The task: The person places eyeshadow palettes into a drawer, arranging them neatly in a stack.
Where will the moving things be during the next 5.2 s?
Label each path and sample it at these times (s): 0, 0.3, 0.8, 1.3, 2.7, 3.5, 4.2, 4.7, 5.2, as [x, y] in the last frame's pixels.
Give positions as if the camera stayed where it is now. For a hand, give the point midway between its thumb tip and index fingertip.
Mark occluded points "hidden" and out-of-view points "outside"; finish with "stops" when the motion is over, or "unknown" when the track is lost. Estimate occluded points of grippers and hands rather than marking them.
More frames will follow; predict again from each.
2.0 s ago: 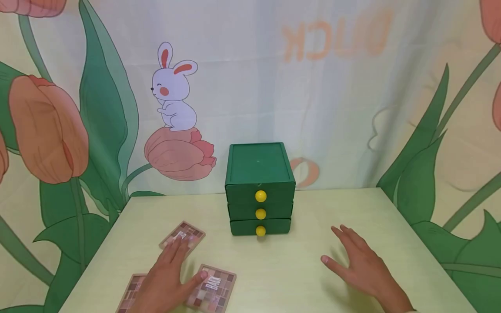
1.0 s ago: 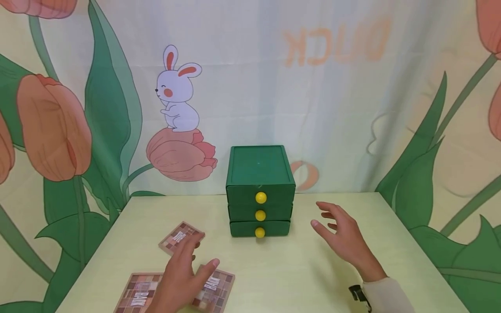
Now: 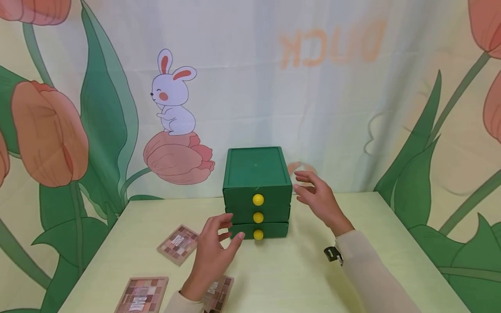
green top drawer with yellow knob: [258, 196] [258, 196] [258, 196] [258, 196] [258, 201] [259, 207] [261, 215] [260, 219] [261, 223]
left hand: [240, 219] [247, 212] [254, 201] [261, 196] [263, 202] [264, 216] [266, 231] [265, 241] [266, 250]
right hand: [291, 177] [288, 173] [285, 171] stops

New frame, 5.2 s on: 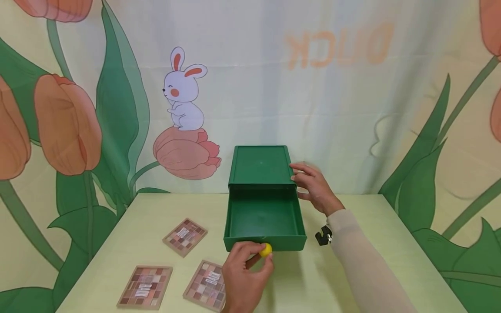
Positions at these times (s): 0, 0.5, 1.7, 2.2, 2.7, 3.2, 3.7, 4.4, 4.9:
eyeshadow palette: [209, 284] [209, 284] [209, 284] [210, 284] [210, 284] [211, 284] [210, 284] [210, 277] [216, 262]
left hand: [269, 244] [268, 242] [228, 254] [225, 264] [221, 272] [221, 277] [220, 277] [220, 269] [226, 253]

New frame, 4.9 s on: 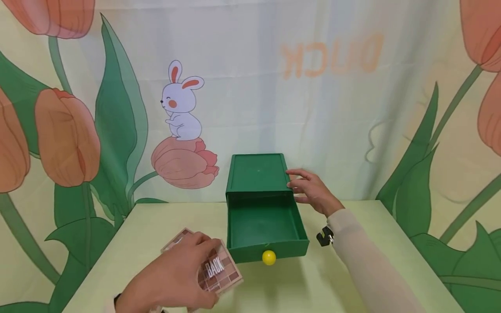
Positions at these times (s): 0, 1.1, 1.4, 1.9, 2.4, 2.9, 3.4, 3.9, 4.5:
eyeshadow palette: [214, 270] [260, 216] [266, 219] [273, 225] [279, 230] stops
left hand: [224, 261] [267, 211] [274, 214] [277, 221] [284, 224] [284, 222] [278, 213] [259, 201] [225, 215]

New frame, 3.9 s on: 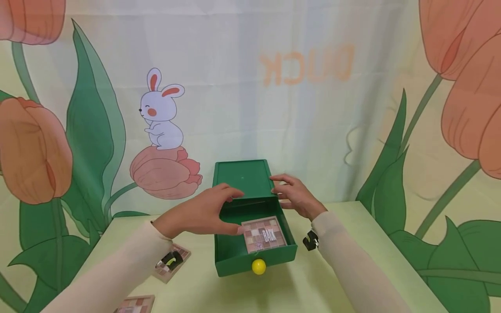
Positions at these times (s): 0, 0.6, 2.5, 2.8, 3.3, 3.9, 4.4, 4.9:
eyeshadow palette: hidden hidden [125, 312] [126, 312] [127, 312] [132, 294] [149, 268] [168, 243]
left hand: [244, 208] [210, 224] [145, 304] [144, 304] [144, 303] [149, 280] [165, 254] [182, 231]

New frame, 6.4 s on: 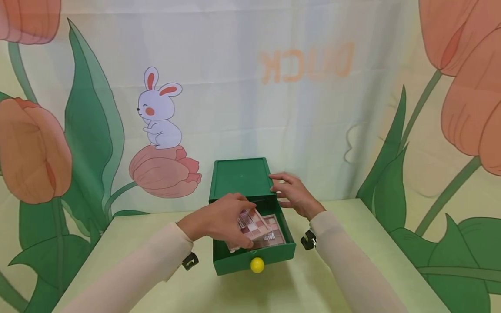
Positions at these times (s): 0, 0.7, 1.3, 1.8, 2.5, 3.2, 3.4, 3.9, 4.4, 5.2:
eyeshadow palette: [247, 228] [263, 232] stops
left hand: [254, 219] [267, 223] [271, 226] [271, 227] [266, 220] [229, 200] [216, 200] [194, 214] [183, 231] [179, 245]

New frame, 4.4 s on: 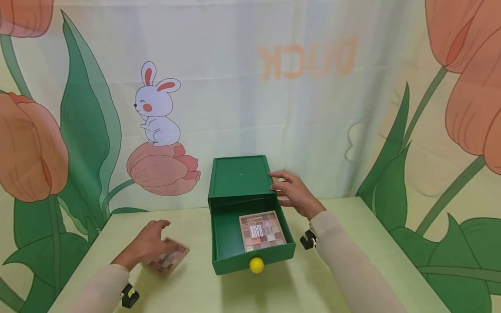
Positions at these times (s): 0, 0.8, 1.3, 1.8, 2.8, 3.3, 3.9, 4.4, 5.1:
eyeshadow palette: [166, 257] [167, 256] [167, 256] [167, 255] [166, 229] [173, 219] [192, 209] [222, 209] [252, 219]
left hand: [181, 229] [178, 244] [178, 246] [177, 247] [175, 221] [182, 209] [201, 200] [227, 203] [256, 211]

